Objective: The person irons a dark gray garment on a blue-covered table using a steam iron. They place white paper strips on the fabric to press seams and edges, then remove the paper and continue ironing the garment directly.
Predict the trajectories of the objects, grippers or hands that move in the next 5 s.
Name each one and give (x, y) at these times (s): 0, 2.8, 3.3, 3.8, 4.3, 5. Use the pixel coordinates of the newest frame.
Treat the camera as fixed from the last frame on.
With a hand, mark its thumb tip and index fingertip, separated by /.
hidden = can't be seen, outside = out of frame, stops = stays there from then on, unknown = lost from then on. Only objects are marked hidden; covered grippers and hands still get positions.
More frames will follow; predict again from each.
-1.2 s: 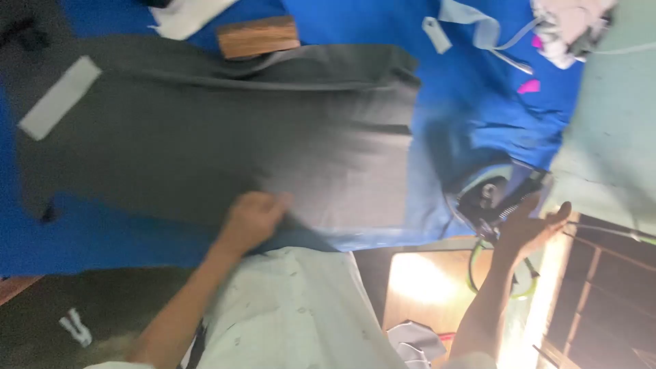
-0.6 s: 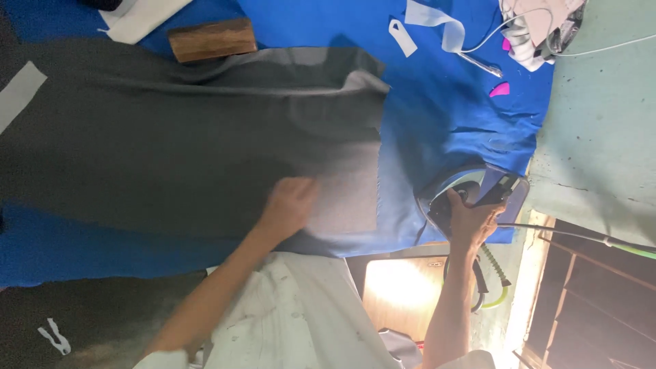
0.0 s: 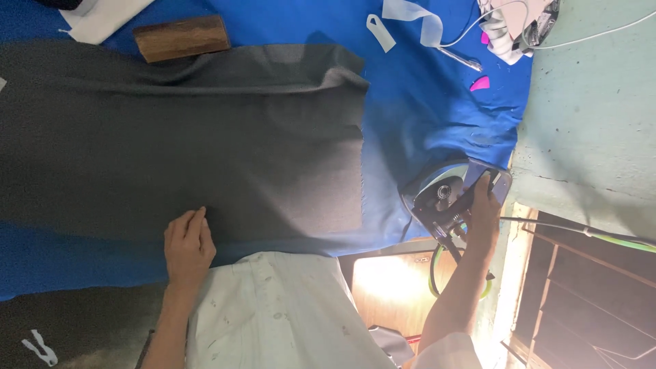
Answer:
small gray fabric rectangle: hidden (71, 126) (166, 144) (181, 168) (217, 200) (222, 196)
left hand: (204, 222)/(203, 211) (74, 189)/(64, 170) (82, 139)/(46, 136) (59, 171)/(53, 183) (108, 198)/(101, 204) (122, 204)/(119, 185)
right hand: (486, 174)/(479, 186) (330, 219)/(323, 211) (176, 172)/(212, 149) (217, 193)/(234, 197) (259, 221)/(285, 219) (331, 205)/(338, 200)

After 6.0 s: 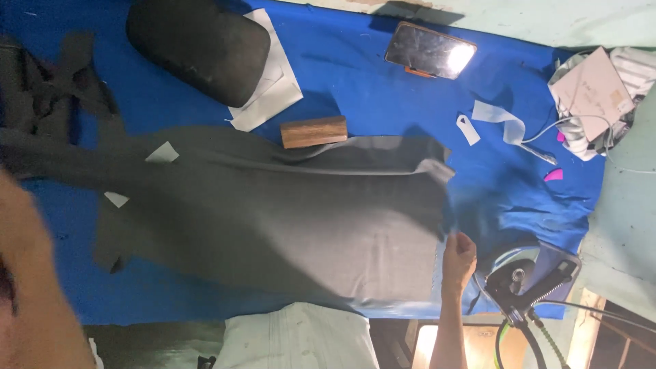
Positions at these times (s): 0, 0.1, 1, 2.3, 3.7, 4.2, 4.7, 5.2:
dark gray garment: (272, 215) (271, 213) (270, 229) (277, 257) stops
white interfacing strip: (500, 119) (500, 119) (500, 119) (500, 119) (403, 243) (392, 241) (380, 227) (379, 225)
small gray fabric rectangle: (72, 159) (38, 151) (73, 157) stops
left hand: (14, 201)/(1, 163) (19, 190)/outside (213, 253)/(206, 259) (278, 216)/(261, 204) (382, 258)/(376, 250) (380, 246)/(377, 245) (349, 219)/(343, 221) (353, 224)/(336, 223)
right hand: (453, 236)/(459, 236) (450, 240)/(455, 239) (430, 253)/(433, 249) (453, 178)/(443, 186) (434, 251)/(431, 251) (415, 241)/(410, 244) (409, 235)/(410, 241) (408, 231)/(411, 237)

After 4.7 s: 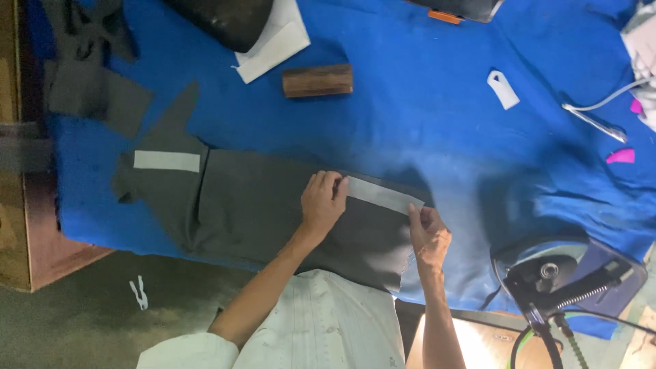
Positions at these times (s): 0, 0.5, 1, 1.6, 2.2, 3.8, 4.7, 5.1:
steam iron: (556, 281) (556, 281) (556, 281) (556, 281) (556, 280) (490, 236) (515, 256) (524, 261)
white pressing sheet: (277, 43) (277, 43) (277, 43) (277, 43) (277, 43) (287, 24) (454, 203) (435, 215)
left hand: (345, 179)/(339, 181) (352, 188)/(334, 183) (354, 195)/(351, 188) (374, 222)/(379, 198) (375, 220)/(377, 196) (288, 54)/(278, 39) (506, 199)/(520, 200) (399, 189)/(404, 176)
right hand: (413, 207)/(416, 215) (413, 202)/(418, 211) (414, 203)/(430, 209) (427, 207)/(437, 213) (618, 267)/(588, 270) (490, 221)/(505, 231) (515, 229)/(514, 249) (545, 250)/(536, 262)

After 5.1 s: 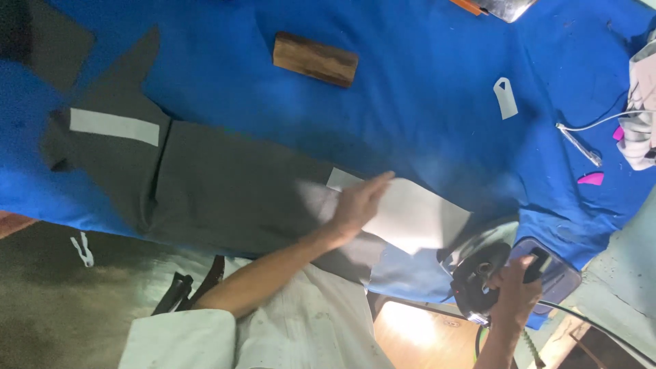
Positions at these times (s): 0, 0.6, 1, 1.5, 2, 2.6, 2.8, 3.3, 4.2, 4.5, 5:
steam iron: (492, 272) (395, 213) (359, 188) (347, 203) (355, 201) (355, 197) (354, 200) (350, 207) (350, 211) (346, 214) (339, 208)
white pressing sheet: (415, 215) (377, 194) stops
left hand: (385, 189)/(392, 175) (325, 194)/(326, 175) (253, 203)/(254, 186) (230, 226)/(228, 210) (226, 264)/(224, 249) (223, 264)/(222, 248) (210, 271)/(211, 255) (224, 267)/(226, 253) (224, 255)/(227, 240) (223, 258)/(225, 242) (235, 249)/(237, 234)
right hand: (511, 262)/(501, 273) (399, 232)/(368, 232) (349, 206)/(341, 200) (356, 198)/(329, 202) (341, 195)/(370, 201) (357, 199)/(363, 190) (350, 205)/(361, 186) (330, 215)/(357, 181) (327, 225)/(364, 187) (319, 228)/(349, 210) (304, 217)/(344, 203)

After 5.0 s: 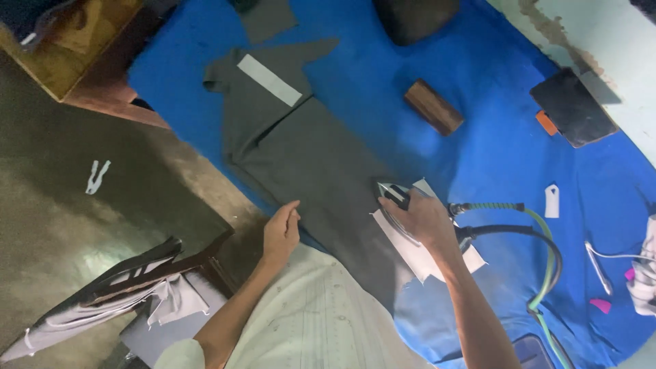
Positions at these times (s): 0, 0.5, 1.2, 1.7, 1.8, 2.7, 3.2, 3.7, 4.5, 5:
steam iron: (412, 208) (444, 240) (415, 213) (442, 249) (431, 231) (450, 268) (408, 188) (447, 258) (421, 213) (444, 245)
left hand: (292, 212)/(298, 202) (267, 218)/(273, 208) (276, 213)/(282, 203) (280, 205)/(286, 197) (280, 206)/(286, 198) (287, 206)/(293, 198) (284, 209)/(289, 201) (291, 211)/(296, 202) (281, 206)/(288, 197) (286, 198)/(293, 191)
right hand: (380, 203)/(409, 212) (452, 247)/(429, 239) (390, 210)/(409, 200) (436, 258)/(425, 252) (421, 238)/(421, 238) (440, 278)/(440, 268) (375, 184)/(406, 188) (421, 267)/(442, 263) (400, 208)/(415, 206) (422, 251)/(431, 249)

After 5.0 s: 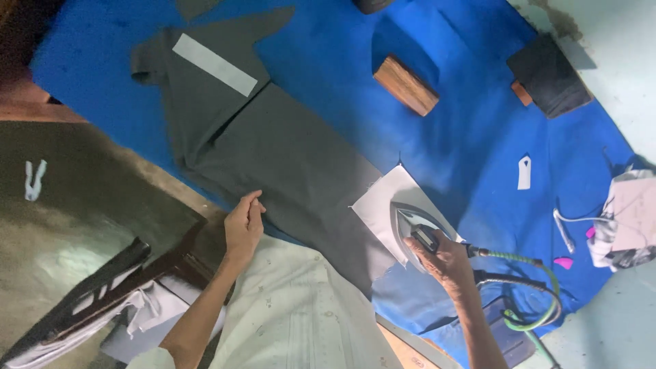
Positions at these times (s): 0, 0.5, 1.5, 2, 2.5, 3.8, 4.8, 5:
steam iron: (425, 236) (388, 184) (392, 197) (400, 200) (423, 235) (405, 197) stops
left hand: (255, 203)/(263, 193) (257, 198)/(266, 188) (274, 189)/(282, 179) (391, 115)/(403, 81) (409, 115)/(422, 80) (420, 108)/(428, 74) stops
right hand: (404, 243)/(413, 240) (358, 185)/(387, 190) (364, 210)/(392, 202) (371, 204)/(384, 192) (406, 253)/(409, 243) (375, 205)/(401, 212) stops

